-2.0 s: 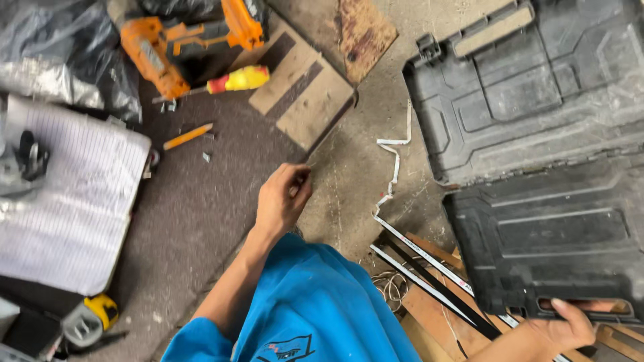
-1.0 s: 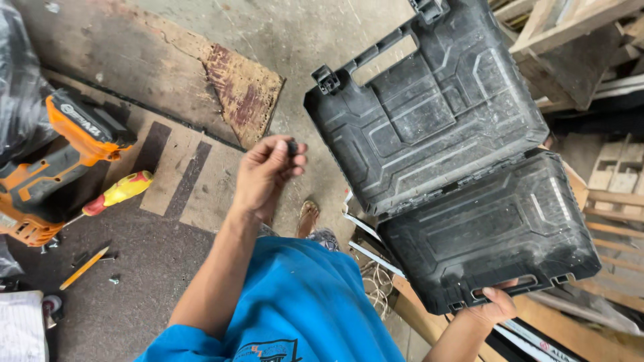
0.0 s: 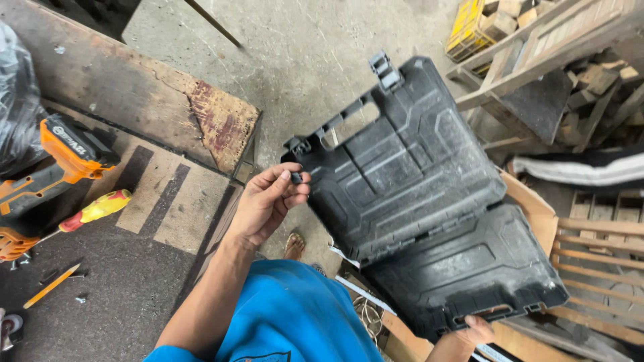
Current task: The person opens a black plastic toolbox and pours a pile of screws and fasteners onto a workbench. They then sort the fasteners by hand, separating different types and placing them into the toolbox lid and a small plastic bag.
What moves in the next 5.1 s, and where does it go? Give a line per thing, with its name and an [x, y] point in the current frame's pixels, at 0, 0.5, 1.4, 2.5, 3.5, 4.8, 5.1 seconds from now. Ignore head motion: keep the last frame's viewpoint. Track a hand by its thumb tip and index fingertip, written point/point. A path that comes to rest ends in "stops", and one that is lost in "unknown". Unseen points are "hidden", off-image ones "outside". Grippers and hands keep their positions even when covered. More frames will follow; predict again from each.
black plastic toolbox: [428, 229] [414, 229] [410, 206] [328, 180] [309, 208] [228, 191] [239, 198]
small black plastic fitting: [297, 178] [213, 178] [225, 183] [145, 256] [74, 307] stops
left hand: [284, 173]/[297, 167] [206, 178]/[218, 172] [213, 184]/[224, 170] [139, 263]/[137, 252] [177, 259]/[147, 254] [165, 235]/[174, 217] [198, 216]/[177, 180]
right hand: [471, 313]/[482, 294] [470, 289]/[475, 269] [451, 256]/[446, 236] [392, 201]/[374, 187] [412, 221]/[404, 194] [262, 225]/[256, 173] [271, 230]/[278, 171]

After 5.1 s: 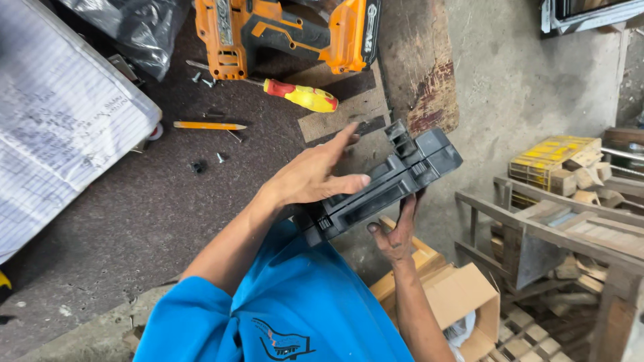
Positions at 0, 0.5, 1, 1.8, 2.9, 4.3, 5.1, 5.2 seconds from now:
black plastic toolbox: [380, 186] [407, 185] [390, 177] [379, 174] [386, 167] [409, 185] [445, 217] [450, 223]
left hand: [362, 185]/[351, 125] [384, 213]/[407, 152] [374, 173]/[380, 121] [301, 195]/[299, 157] [324, 197]/[314, 182] [309, 217]/[315, 210] [451, 134]/[508, 123] [454, 145]/[508, 135]
right hand: [368, 225]/[413, 184] [368, 215]/[410, 186] [362, 218]/[403, 181] [366, 209]/[409, 168] [370, 191]/[397, 155] [380, 209]/[399, 202] [468, 243]/[459, 214] [477, 244]/[467, 216]

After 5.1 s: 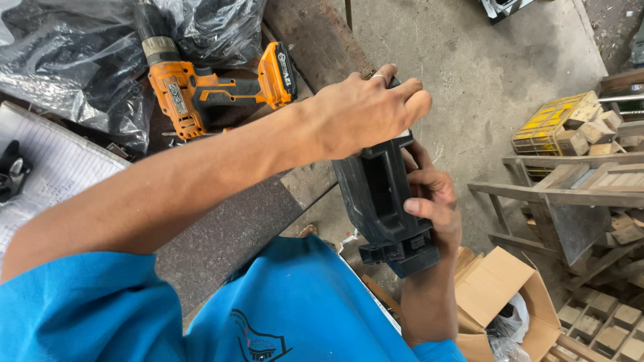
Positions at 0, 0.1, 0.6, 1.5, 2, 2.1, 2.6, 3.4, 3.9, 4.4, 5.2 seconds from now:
black plastic toolbox: [387, 191] [390, 194] [393, 181] [353, 180] [338, 185] [335, 190] [318, 245] [254, 286] [350, 305] [342, 343] outside
left hand: [370, 124]/[403, 102] [373, 132]/[398, 110] [356, 171]/[335, 153] [277, 185]/[284, 168] [218, 204]/[169, 189] [224, 218]/[185, 209] [239, 245]/[235, 240] [221, 338]/[221, 329] outside outside outside
right hand: [412, 206]/[399, 185] [419, 204]/[405, 184] [437, 207]/[423, 189] [438, 206]/[421, 190] [438, 200]/[426, 179] [439, 192]/[428, 172] [376, 275]/[380, 249] [206, 340]/[213, 325] [409, 319]/[418, 295] unknown

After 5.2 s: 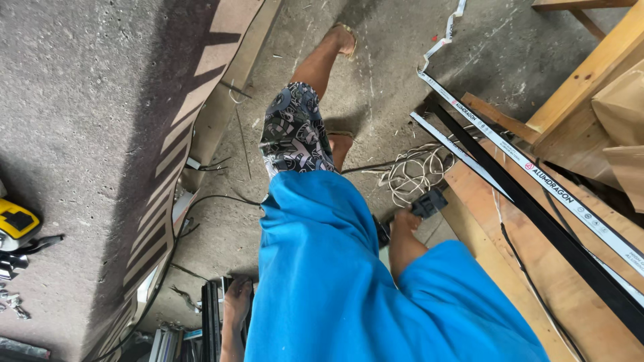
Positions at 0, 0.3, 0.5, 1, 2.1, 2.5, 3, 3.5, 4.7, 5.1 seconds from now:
black plastic toolbox: [421, 207] [401, 187] [409, 214] [350, 95] [461, 121] [447, 105] [474, 52] [334, 110] outside outside
left hand: [249, 280]/[246, 272] [252, 287]/[250, 281] [252, 287]/[250, 281] [244, 275]/[244, 271] [270, 253]/[268, 243] [288, 252]/[285, 244] [329, 252]/[327, 246] [328, 255]/[341, 253] outside outside
right hand: [412, 195]/[415, 207] [405, 180]/[416, 192] [403, 194]/[413, 205] [357, 104]/[354, 115] [475, 132]/[475, 142] [496, 114]/[491, 133] [461, 72]/[475, 66] [352, 114]/[357, 97] outside unknown

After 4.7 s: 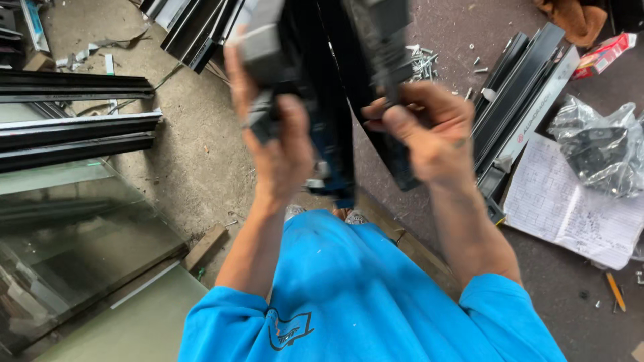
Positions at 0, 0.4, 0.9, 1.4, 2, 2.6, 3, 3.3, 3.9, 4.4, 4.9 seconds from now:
black plastic toolbox: [337, 90] [358, 20] [351, 11] [357, 17] [340, 18] [408, 20] [445, 35] [381, 42] [347, 53] [334, 27] [334, 27]
small foil packet with red edges: hidden hidden hidden hidden hidden outside outside outside outside [290, 23] [251, 1]
left hand: [288, 98]/[228, 60] [210, 85]/[224, 72] [267, 54]/[251, 47] [272, 55]/[247, 44] [271, 15]/[253, 1] [354, 76]/[337, 66] [326, 90]/[327, 64] [277, 63]/[287, 42] [258, 9]/[267, 3] [258, 66]/[266, 55] [236, 37]/[237, 28]

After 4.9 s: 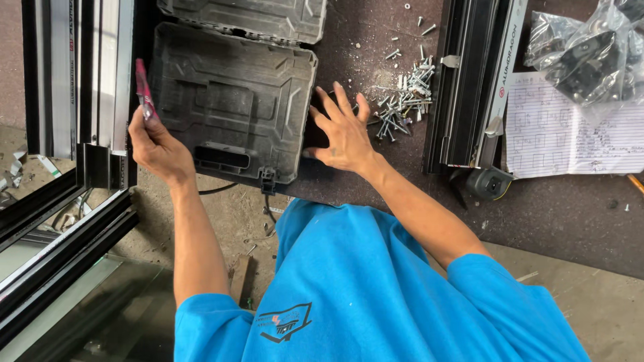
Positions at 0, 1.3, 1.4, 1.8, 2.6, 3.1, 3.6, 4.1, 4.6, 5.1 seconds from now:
small foil packet with red edges: [144, 93] [209, 117] [209, 122] [202, 124] stops
bundle of short black aluminium profiles: [475, 80] [475, 80] [475, 80] [475, 80] [491, 78] [496, 74] stops
dark metal drill bit: hidden hidden hidden hidden hidden hidden hidden [320, 133] [302, 140] [336, 153]
short silver screwdriver bit: hidden hidden hidden hidden hidden hidden [442, 131] [409, 143] [408, 123] [399, 146]
left hand: [152, 115]/[147, 105] [215, 144]/[211, 129] [205, 145]/[203, 131] [186, 154]/[166, 138] [176, 149]/[165, 132] [326, 122]/[326, 108] [364, 109]/[361, 104] [315, 127]/[321, 126] [301, 130]/[316, 129] [329, 138]/[347, 137]
right hand: [313, 152]/[311, 104] [440, 147]/[445, 139] [445, 153]/[450, 147] [412, 182]/[419, 174] [458, 150]/[481, 123] [429, 100]/[437, 79] [441, 144]/[443, 133] [402, 144]/[402, 134] [406, 137]/[409, 124] [389, 157]/[387, 147]

